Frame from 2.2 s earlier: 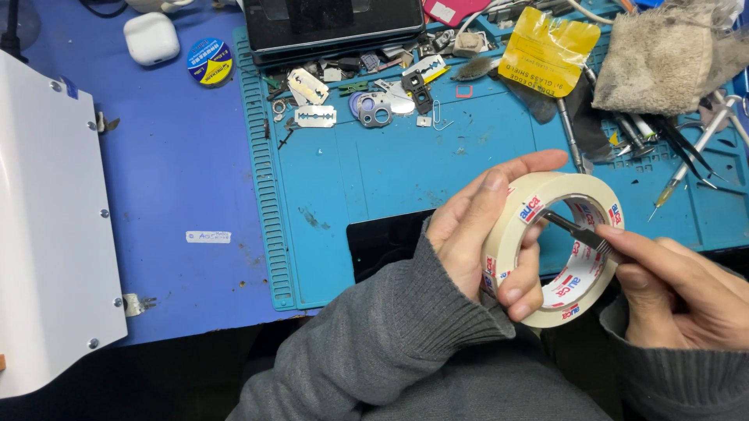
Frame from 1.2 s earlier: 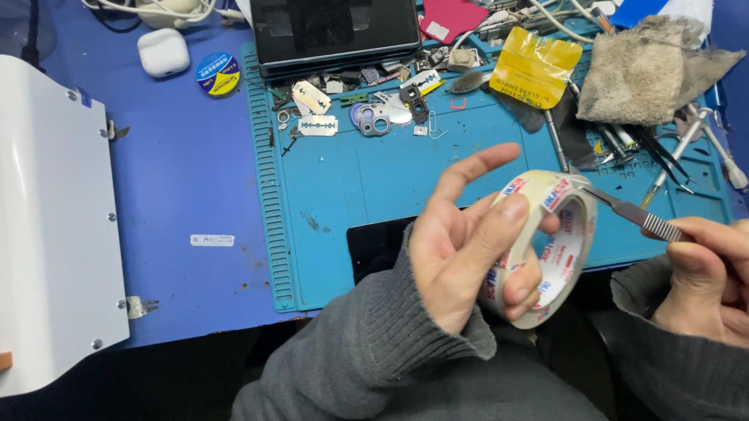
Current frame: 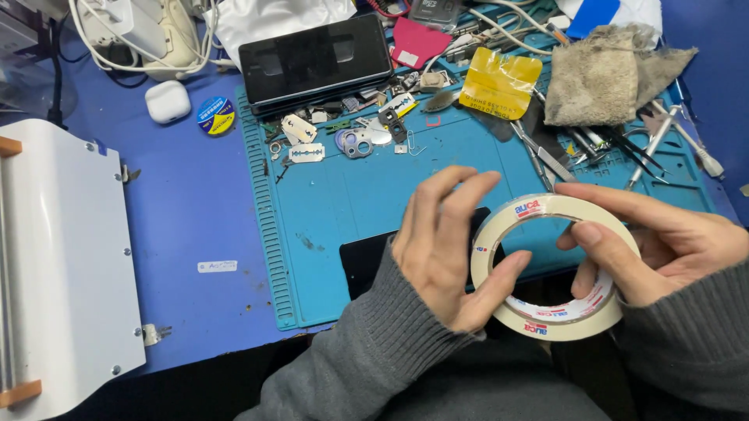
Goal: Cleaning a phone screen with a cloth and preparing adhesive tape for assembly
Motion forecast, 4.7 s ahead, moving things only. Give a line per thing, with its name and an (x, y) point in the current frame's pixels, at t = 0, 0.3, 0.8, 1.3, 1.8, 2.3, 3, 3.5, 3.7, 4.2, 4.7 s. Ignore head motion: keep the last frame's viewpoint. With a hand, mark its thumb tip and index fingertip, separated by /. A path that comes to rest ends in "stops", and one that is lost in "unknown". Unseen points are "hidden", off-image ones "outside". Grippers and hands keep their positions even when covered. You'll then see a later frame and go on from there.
roll of cream masking tape: (555, 267) (555, 274) (547, 266) (540, 261) (535, 267) (533, 250) (562, 220) (556, 229) (573, 233) (602, 222) (571, 230)
left hand: (522, 249)/(490, 180) (526, 229)/(523, 212) (514, 223)/(509, 197) (512, 223)/(514, 203) (507, 251)/(509, 225) (487, 207)/(491, 188) (484, 224)/(492, 195) (499, 237)/(491, 227) (501, 238)/(496, 239) (481, 216)/(478, 221) (487, 221)/(474, 200)
right hand: (573, 216)/(562, 182) (562, 227)/(558, 192) (555, 231)/(556, 192) (544, 232)/(549, 194) (545, 234)/(545, 198) (526, 239)/(534, 190) (585, 235)/(589, 186) (598, 245)/(587, 191) (654, 237)/(599, 193) (689, 229)/(654, 178) (642, 225)/(617, 184)

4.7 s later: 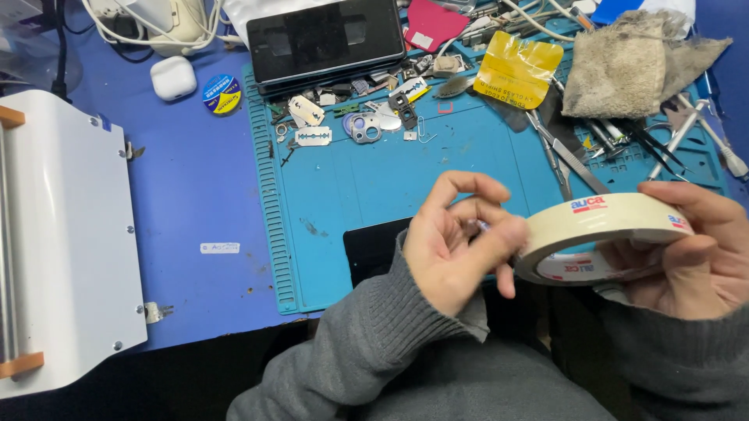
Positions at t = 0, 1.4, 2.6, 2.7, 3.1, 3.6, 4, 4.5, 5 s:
roll of cream masking tape: (603, 239) (594, 254) (633, 306) (630, 318) (566, 319) (677, 194) (635, 174) (619, 202) (692, 118)
clear printed plastic wrapper: hidden hidden (546, 305) (543, 318) (506, 340) (591, 184) (547, 165) (538, 199) (595, 251)
left hand: (515, 223)/(501, 199) (504, 234)/(530, 209) (469, 326)/(505, 326) (505, 330)/(485, 344) (447, 389)/(417, 379) (475, 317)/(465, 285) (522, 186)/(521, 174) (532, 185)/(542, 170) (560, 270)/(560, 281)
right hand: (684, 238)/(654, 192) (593, 302)/(586, 224) (696, 341)/(610, 258) (677, 355)/(611, 282) (603, 348)/(601, 341) outside/(741, 148) outside/(693, 107) outside/(673, 147) outside

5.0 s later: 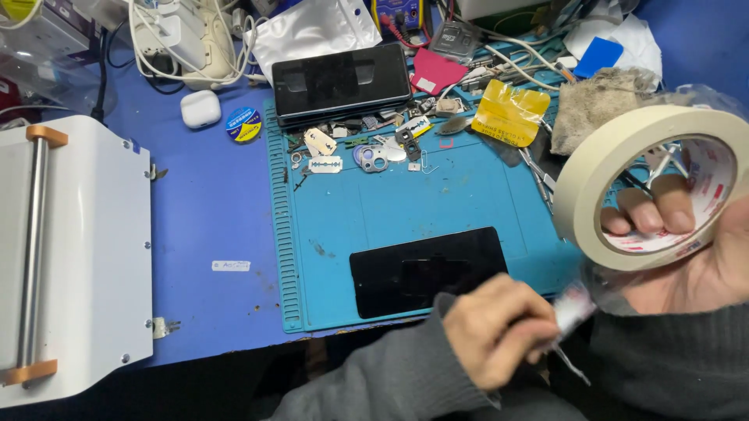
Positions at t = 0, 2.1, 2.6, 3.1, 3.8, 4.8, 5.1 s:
roll of cream masking tape: (651, 187) hidden (587, 273) (466, 211) (455, 181) (438, 204) (429, 201)
clear printed plastic wrapper: (579, 302) outside hidden hidden hidden hidden hidden
right hand: (744, 204)/(699, 167) outside unknown

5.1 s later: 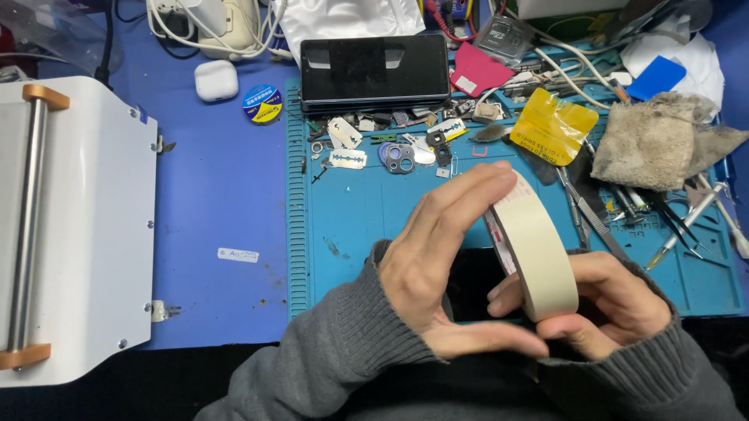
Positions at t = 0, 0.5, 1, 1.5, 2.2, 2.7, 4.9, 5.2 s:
roll of cream masking tape: (527, 246) (530, 243) (532, 252) (537, 234) (579, 236) (572, 249) (562, 266) (555, 274)
left hand: (542, 367)/(504, 186) (543, 358)/(540, 261) (556, 323)/(516, 205) (501, 272)/(486, 203) (526, 258)/(538, 219) (541, 257)/(548, 240) (513, 254)/(523, 256) (481, 217)/(476, 218)
right hand: (550, 328)/(538, 284) (542, 320)/(535, 296) (531, 337)/(511, 289) (537, 333)/(542, 294) (567, 291)/(605, 243) (545, 287)/(580, 243) (564, 253)/(559, 262) (534, 315)/(563, 245)

